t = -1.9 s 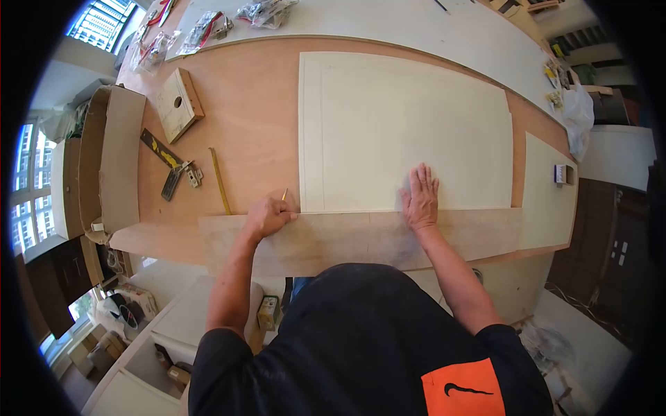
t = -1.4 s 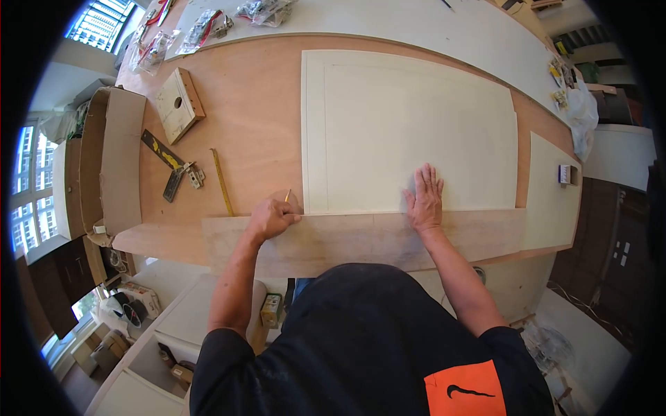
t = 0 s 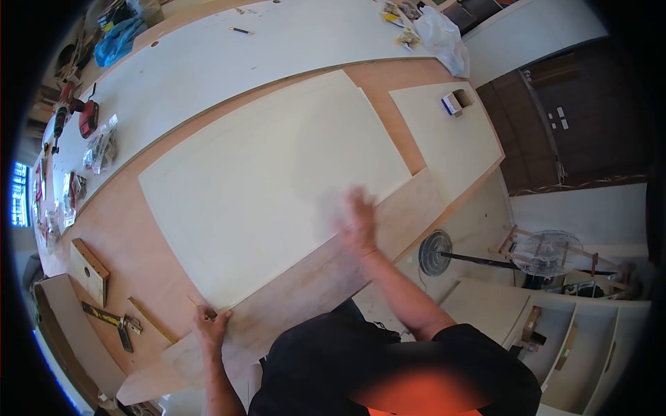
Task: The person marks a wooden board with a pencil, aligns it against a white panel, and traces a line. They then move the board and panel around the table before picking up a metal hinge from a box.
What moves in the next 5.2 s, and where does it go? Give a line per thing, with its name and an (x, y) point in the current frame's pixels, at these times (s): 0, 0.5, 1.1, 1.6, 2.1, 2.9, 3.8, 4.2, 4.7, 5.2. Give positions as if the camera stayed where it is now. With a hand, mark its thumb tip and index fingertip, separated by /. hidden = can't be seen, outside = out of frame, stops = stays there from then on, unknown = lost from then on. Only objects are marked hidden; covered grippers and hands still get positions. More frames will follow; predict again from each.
long wooden board: (321, 279) (344, 257) (331, 264) (332, 264) (335, 261) (333, 262) (303, 286) (322, 274) (328, 270) (332, 258)
yellow pencil: (194, 303) (195, 303) (194, 301) (196, 301) (195, 300) (195, 299) (193, 303) (203, 288) (219, 264) (486, 247)
left hand: (227, 313)/(213, 316) (228, 315)/(211, 316) (227, 314)/(213, 315) (226, 311)/(212, 314) (226, 312)/(213, 313) (226, 312)/(212, 314) (219, 313)/(209, 312) (222, 314)/(212, 314) (227, 285)/(217, 261) (462, 252)/(479, 238)
right hand: (336, 217)/(347, 193) (421, 187)/(434, 184) (423, 184)/(430, 182) (419, 183)/(429, 182) (420, 182)/(426, 182) (420, 182)/(426, 182) (419, 178)/(434, 176) (372, 225)/(403, 195) (358, 235)/(395, 199) (359, 229)/(397, 198)

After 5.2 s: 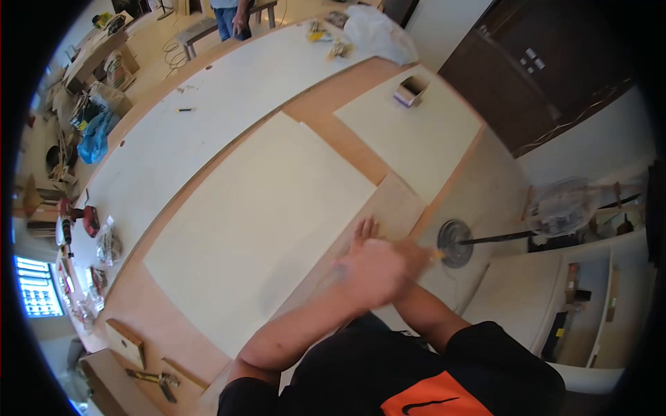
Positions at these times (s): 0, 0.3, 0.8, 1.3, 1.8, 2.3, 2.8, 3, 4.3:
long wooden board: (317, 291) (329, 292) (337, 279) (336, 278) (336, 277) (330, 286) (317, 305) (312, 316) (307, 327)
yellow pencil: (435, 255) (339, 213) (361, 200) (364, 196) (364, 197) (352, 212) (297, 278) (275, 305) (236, 351)
left hand: (405, 269)/(422, 249) (336, 219)/(335, 216) (358, 205)/(358, 203) (362, 202)/(358, 206) (361, 201)/(355, 204) (349, 215)/(344, 218) (292, 280)/(289, 285) (268, 309)/(268, 313) (227, 355)/(230, 356)

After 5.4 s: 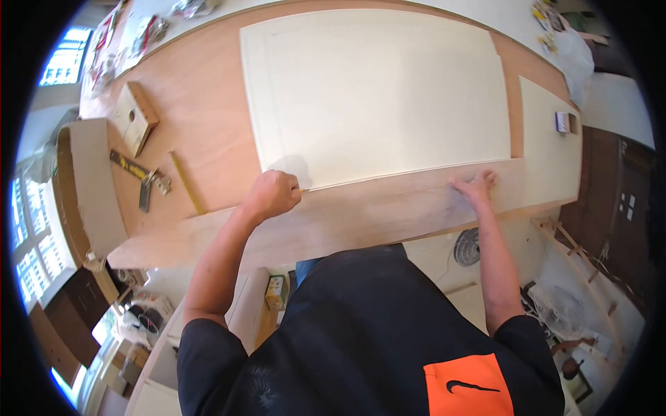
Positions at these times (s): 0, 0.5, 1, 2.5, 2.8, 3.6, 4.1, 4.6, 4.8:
long wooden board: (369, 213) (407, 206) (446, 203) (362, 211) (358, 213) (368, 236) (352, 184) (324, 183) (325, 185)
yellow pencil: (304, 190) (433, 167) hidden (226, 171) (234, 156) (245, 204) (273, 270) (298, 280) (304, 278)
left hand: (293, 189)/(289, 193) (428, 172)/(420, 169) (502, 162)/(495, 160) (242, 181)/(236, 183) (257, 161)/(246, 162) (266, 216)/(255, 218) (300, 274)/(285, 284) (320, 276)/(316, 289) (325, 273)/(320, 286)
right hand: (450, 182)/(490, 169) (451, 182)/(494, 171) (458, 182)/(496, 171) (467, 214)/(464, 220) (468, 213)/(453, 210) (492, 234)/(474, 219) (424, 82)/(417, 84) (337, 74)/(357, 63) (339, 73)/(357, 70)

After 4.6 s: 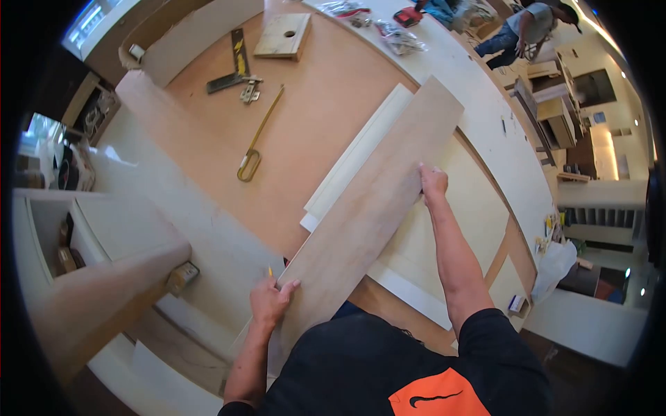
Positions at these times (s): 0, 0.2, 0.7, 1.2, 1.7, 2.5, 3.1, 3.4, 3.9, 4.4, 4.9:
right hand: (420, 166)/(432, 171) (422, 167)/(430, 175) (416, 167)/(426, 177) (401, 143)/(441, 147) (400, 144)/(435, 147) stops

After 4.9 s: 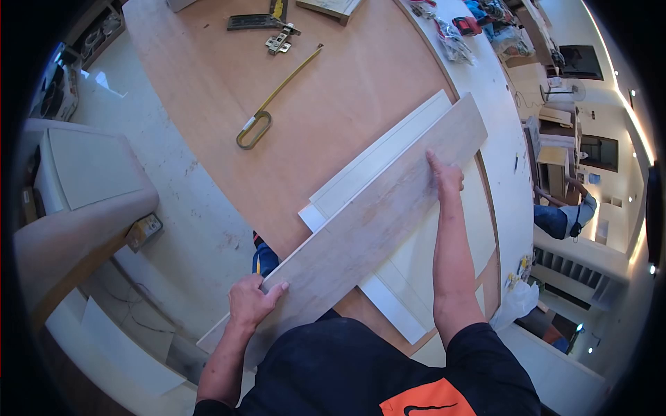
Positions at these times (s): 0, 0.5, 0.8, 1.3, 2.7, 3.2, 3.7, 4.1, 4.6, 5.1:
long wooden board: (361, 225) (360, 226) (360, 226) (361, 225) (358, 225) (358, 224) (362, 222) (311, 175) (357, 123) (354, 165)
yellow pencil: (258, 266) (240, 256) (319, 224) (345, 203) (338, 208) (272, 217) (240, 229) hidden hidden hidden
large cream panel with pencil lines: (418, 244) (418, 244) (418, 244) (418, 244) (418, 244) (418, 244) (418, 244) (418, 244) (418, 244) (434, 246)
left hand: (284, 287)/(260, 292) (261, 272)/(255, 269) (313, 234)/(314, 231) (336, 207)/(331, 213) (332, 207)/(323, 212) (287, 239)/(282, 229) (266, 250)/(254, 249) (238, 142)/(215, 148) (235, 106)/(217, 114) (245, 176)/(238, 188)

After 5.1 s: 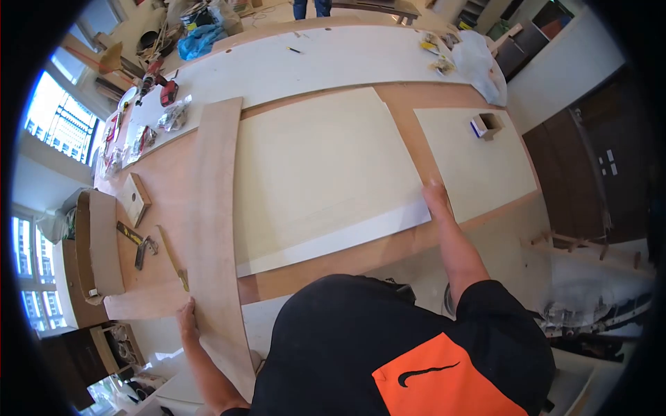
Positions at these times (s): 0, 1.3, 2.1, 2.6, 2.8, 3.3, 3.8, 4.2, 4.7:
long wooden board: (213, 234) (222, 227) (301, 221) (380, 224) (399, 221) (402, 210) stops
yellow pencil: hidden hidden (283, 320) (345, 311) (364, 301) (371, 294) (372, 284) stops
large cream panel with pencil lines: (317, 172) (306, 172) (286, 184) (304, 183) stops
left hand: (190, 298)/(197, 304) (199, 295)/(207, 305) (290, 321)/(294, 332) (361, 311)/(356, 325) (381, 300)/(375, 314) (388, 289)/(383, 302) (390, 279)/(386, 293) stops
right hand: (424, 187)/(432, 180) (406, 219)/(415, 219) (391, 239)/(397, 247) (398, 185)/(396, 195) (418, 186)/(419, 196) (415, 179)/(421, 186) (410, 172)/(418, 176) stops

